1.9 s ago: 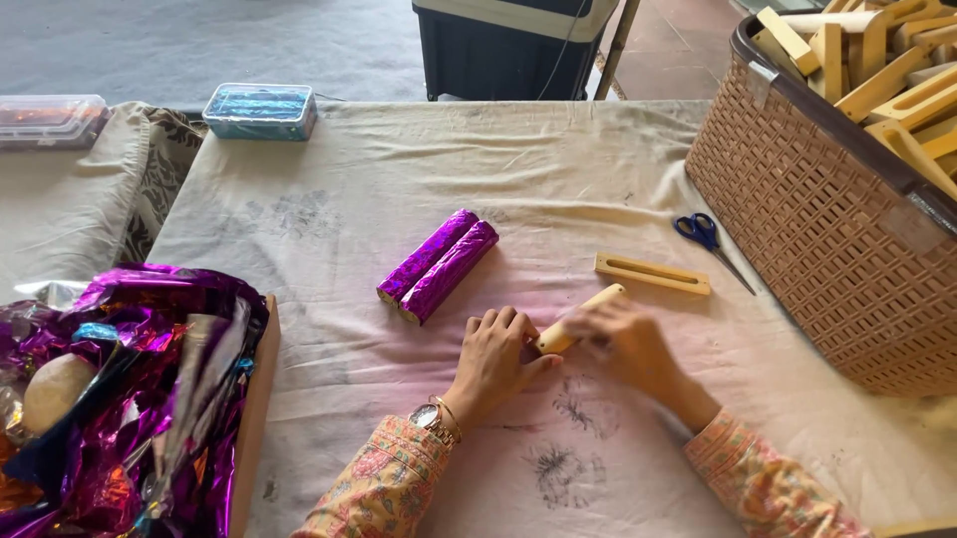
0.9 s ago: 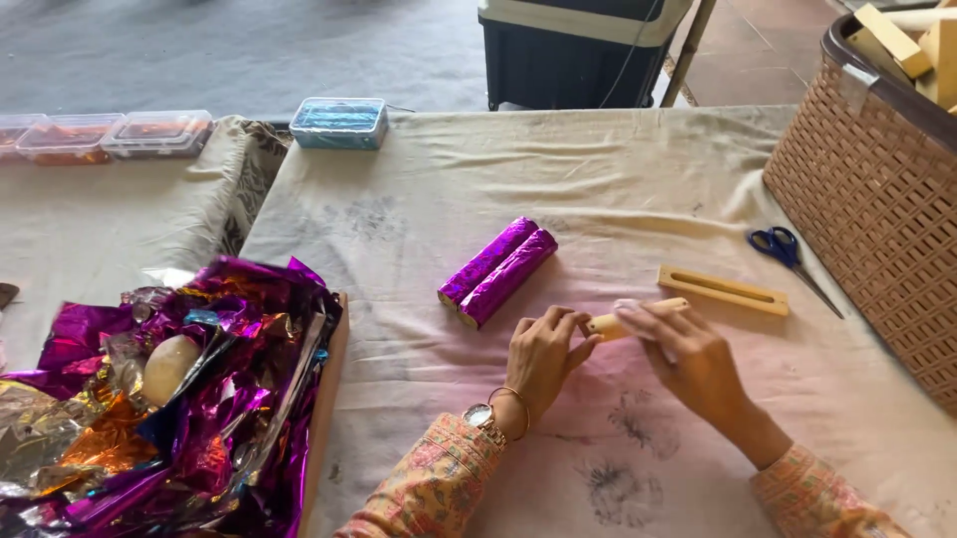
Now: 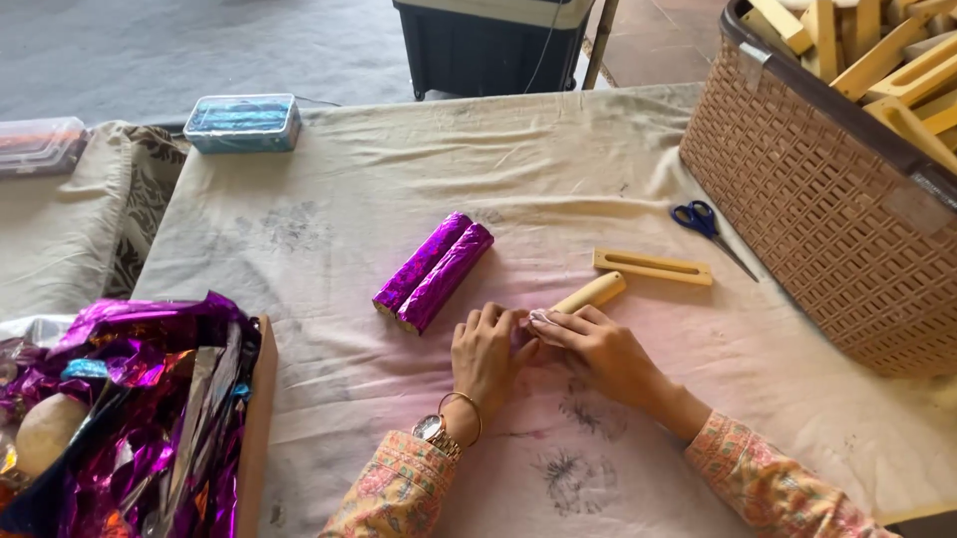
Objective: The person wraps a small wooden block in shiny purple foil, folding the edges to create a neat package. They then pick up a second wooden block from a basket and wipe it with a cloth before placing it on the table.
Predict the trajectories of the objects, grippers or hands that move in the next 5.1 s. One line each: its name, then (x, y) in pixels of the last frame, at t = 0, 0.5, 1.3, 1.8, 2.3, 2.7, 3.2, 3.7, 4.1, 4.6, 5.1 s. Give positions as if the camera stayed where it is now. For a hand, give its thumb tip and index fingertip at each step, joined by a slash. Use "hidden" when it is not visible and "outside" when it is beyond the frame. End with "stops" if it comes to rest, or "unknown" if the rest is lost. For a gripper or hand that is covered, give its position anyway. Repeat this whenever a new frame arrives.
small pinkish-white cloth: (540, 320) (538, 314) (575, 308) (541, 316) (539, 320) (593, 291) (599, 288) (584, 300) (601, 285) (569, 317) (554, 326)
left hand: (535, 340)/(520, 315) (534, 337)/(524, 321) (543, 335)/(526, 318) (538, 332)/(523, 316) (531, 339)/(524, 313) (555, 357)/(547, 338) (559, 356)/(527, 321) (556, 357)/(525, 321) (554, 354)/(525, 323) stops
right hand: (558, 348)/(542, 321) (564, 338)/(541, 308) (582, 330)/(564, 299) (569, 344)/(543, 311) (574, 340)/(541, 317) (605, 313)/(585, 290) (608, 315)/(586, 290) (592, 320)/(569, 297) (605, 307)/(583, 286) (572, 331)/(564, 321) (574, 339)/(556, 331)

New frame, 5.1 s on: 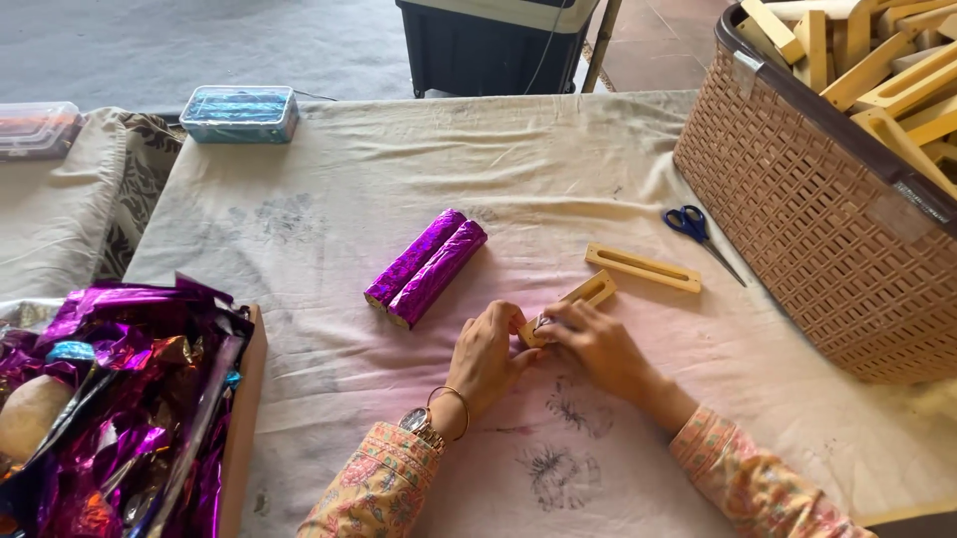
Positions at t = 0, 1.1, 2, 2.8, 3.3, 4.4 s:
slotted wooden block: (570, 308) (565, 309) (566, 308) (568, 302) (564, 302) (548, 302)
small pinkish-white cloth: (544, 324) (590, 278) (563, 308) (530, 322) (535, 311) (573, 281)
left hand: (539, 350)/(516, 320) (544, 350)/(515, 318) (545, 354)/(515, 319) (534, 347)/(516, 313) (540, 349)/(514, 317) (514, 326)/(508, 315)
right hand: (564, 338)/(546, 329) (603, 307)/(577, 284) (579, 325)/(561, 317) (546, 346)/(529, 322) (556, 337)/(535, 319) (593, 305)/(571, 289)

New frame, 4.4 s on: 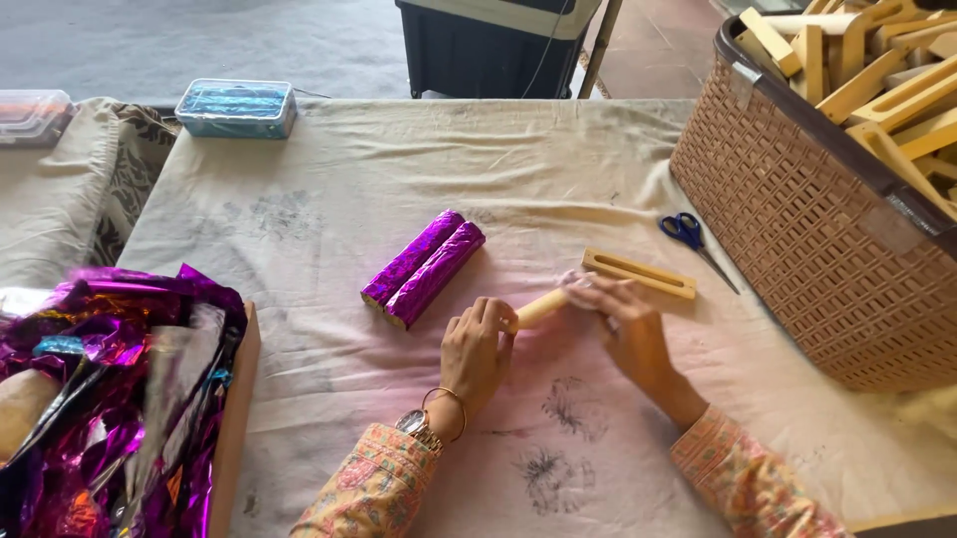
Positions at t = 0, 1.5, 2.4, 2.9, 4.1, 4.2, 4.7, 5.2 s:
slotted wooden block: (547, 305) (562, 310) (567, 319) (561, 312) (558, 307) (557, 309) (555, 315) (512, 280)
small pinkish-white cloth: (573, 284) (566, 306) (541, 322) (551, 313) (517, 328) (548, 304) (583, 288) (625, 266)
left hand: (512, 328)/(507, 317) (540, 356)/(514, 333) (525, 338)/(518, 330) (540, 353)/(513, 313) (515, 351)/(510, 309) (534, 348)/(512, 312) (536, 354)/(512, 317) (488, 310)/(478, 277)
right hand: (591, 309)/(571, 292) (568, 330)/(555, 308) (554, 342)/(540, 325) (565, 333)/(556, 326) (538, 352)/(515, 338) (568, 323)/(546, 307) (596, 305)/(577, 287) (633, 288)/(625, 256)

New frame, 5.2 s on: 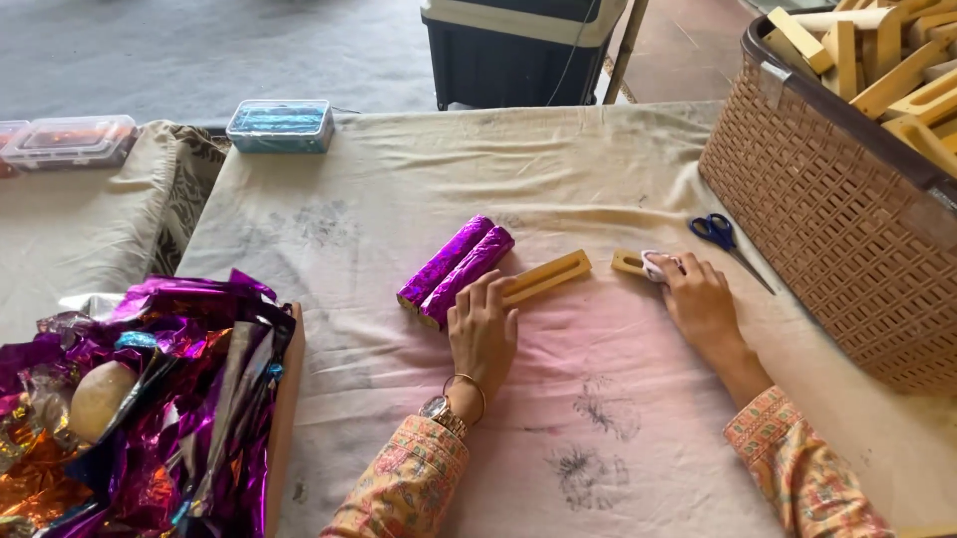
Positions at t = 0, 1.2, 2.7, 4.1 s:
slotted wooden block: (664, 272) (585, 314) stops
small pinkish-white cloth: (655, 265) (585, 317) (554, 337) (558, 326)
left hand: (518, 309)/(508, 277) (573, 359)/(558, 303) (566, 353)/(544, 295) (569, 353)/(545, 297)
right hand: (664, 286)/(655, 255) (593, 332)/(580, 316) (575, 348)/(556, 331) (581, 346)/(556, 327)

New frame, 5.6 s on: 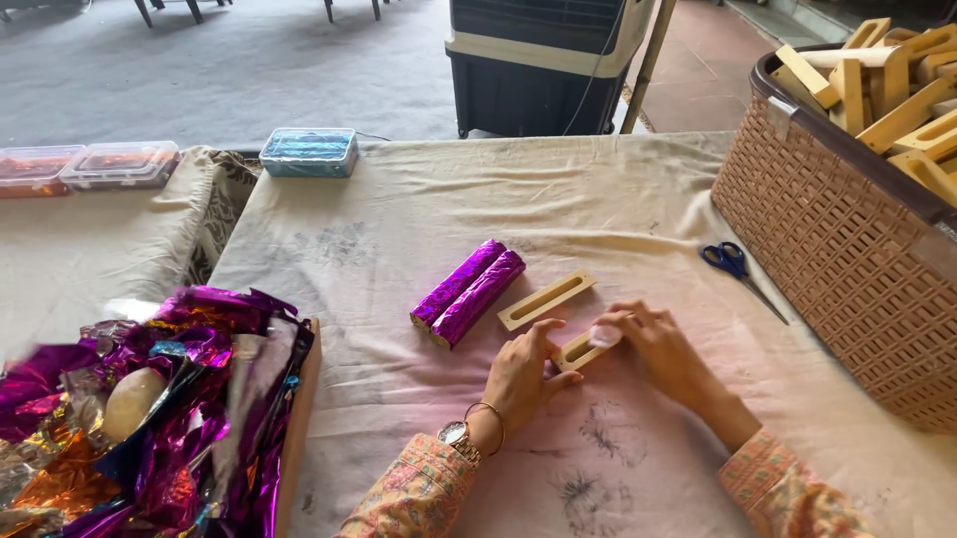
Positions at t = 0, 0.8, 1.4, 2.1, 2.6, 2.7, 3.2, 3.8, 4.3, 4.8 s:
small pinkish-white cloth: (604, 335) (584, 340) (619, 320) (594, 345) (622, 331) (638, 321) (621, 321) (592, 331) stops
left hand: (577, 378)/(558, 324) (578, 379)/(558, 325) (583, 375)/(562, 325) (583, 377)/(567, 327) (584, 376)/(569, 336) (584, 372)/(570, 343) (581, 372)/(562, 353) (575, 372)/(559, 333) stops
right hand: (621, 346)/(596, 319) (600, 359)/(583, 342) (633, 335)/(616, 324) (601, 359)/(590, 351) (615, 351)/(607, 346) (637, 334)/(628, 328) (628, 344)/(614, 324) (600, 346)/(596, 334) stops

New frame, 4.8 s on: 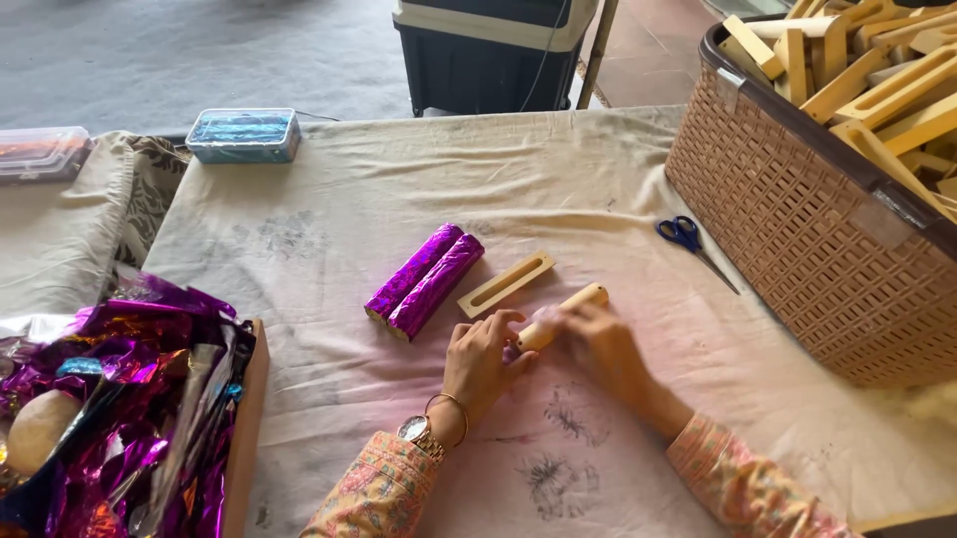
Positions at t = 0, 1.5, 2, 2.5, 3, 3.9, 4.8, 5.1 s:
small pinkish-white cloth: (547, 318) (521, 339) (531, 334) (533, 340) (560, 311) (571, 303) (586, 296) (546, 324)
left hand: (537, 354)/(519, 317) (524, 357)/(503, 330) (540, 360)/(512, 339) stops
right hand: (565, 330)/(550, 317) (534, 356)/(522, 339) (548, 354)/(529, 335) (549, 356)/(540, 337) (570, 330)/(564, 312) (577, 318)/(569, 304) (587, 316)/(578, 303) (569, 338)/(550, 325)

